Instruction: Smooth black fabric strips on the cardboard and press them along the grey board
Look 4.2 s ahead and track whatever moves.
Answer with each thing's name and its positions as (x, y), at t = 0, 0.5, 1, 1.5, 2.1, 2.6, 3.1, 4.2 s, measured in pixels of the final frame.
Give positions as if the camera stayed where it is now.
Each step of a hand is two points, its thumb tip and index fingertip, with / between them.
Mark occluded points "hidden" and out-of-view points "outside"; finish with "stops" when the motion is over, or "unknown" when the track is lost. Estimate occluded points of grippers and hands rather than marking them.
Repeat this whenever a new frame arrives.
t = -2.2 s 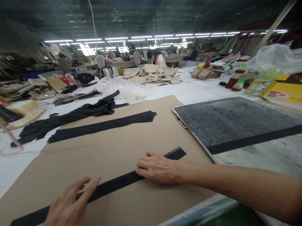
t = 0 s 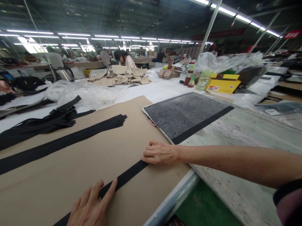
black fabric strip: (118, 182) (123, 179) (119, 181) (112, 186) (84, 206) (81, 209) (58, 168) (46, 146)
right hand: (149, 160)/(148, 160) (158, 155)/(154, 154) (148, 162)/(139, 161) (151, 162)/(141, 160) (125, 198)/(110, 181) (128, 174)/(116, 169) (117, 138)/(108, 141) (110, 135)/(107, 132)

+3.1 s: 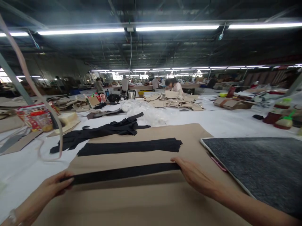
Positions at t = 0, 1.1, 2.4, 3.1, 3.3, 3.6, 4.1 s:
black fabric strip: (132, 172) (128, 148) hidden hidden hidden hidden hidden
right hand: (183, 167)/(173, 166) (171, 159)/(168, 155) outside/(296, 224) outside unknown

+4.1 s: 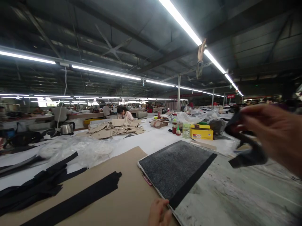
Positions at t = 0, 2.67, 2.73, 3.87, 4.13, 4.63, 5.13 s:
left hand: (171, 214)/(170, 203) outside outside outside outside outside outside
right hand: (234, 121)/(224, 121) (88, 201)/(90, 196) (89, 198)/(89, 195) (80, 205)/(74, 207) (62, 215)/(54, 216) outside outside/(43, 222)

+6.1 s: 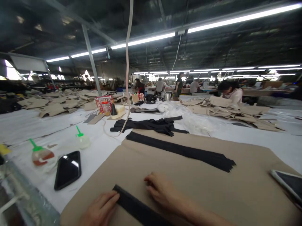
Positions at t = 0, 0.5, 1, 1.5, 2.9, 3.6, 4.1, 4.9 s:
black fabric strip: hidden (118, 195) (117, 195) (116, 197) (157, 216) (120, 201) (122, 203) (139, 216)
right hand: (151, 189)/(144, 185) (122, 200)/(123, 192) (122, 197)/(120, 196) (122, 193)/(118, 192) (119, 199)/(111, 193) (127, 202)/(126, 204) (132, 208)/(128, 205) (155, 225)/(150, 224)

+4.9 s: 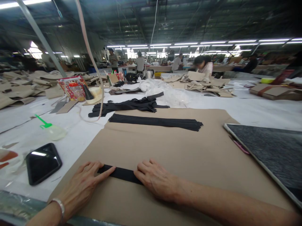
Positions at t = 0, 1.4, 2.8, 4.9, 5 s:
black fabric strip: (130, 176) (160, 185) (173, 187) (208, 200) (210, 200)
left hand: (92, 177)/(115, 167) (124, 186)/(147, 175) (151, 185)/(165, 170) unknown
right hand: (143, 178)/(139, 179) (174, 190)/(173, 190) (181, 193)/(181, 193) outside/(261, 219) outside/(271, 222)

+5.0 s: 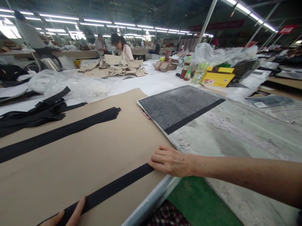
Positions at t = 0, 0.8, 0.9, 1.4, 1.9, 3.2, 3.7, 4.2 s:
black fabric strip: (106, 191) (94, 199) (93, 201) (92, 194) (60, 222) (75, 212) (102, 191) (126, 174)
right hand: (157, 166)/(151, 165) (141, 190)/(130, 181) (143, 185)/(132, 181) (156, 171)/(147, 167) (141, 167)/(133, 164) (134, 178)/(124, 168) (135, 185)/(129, 176) (136, 176)/(132, 162)

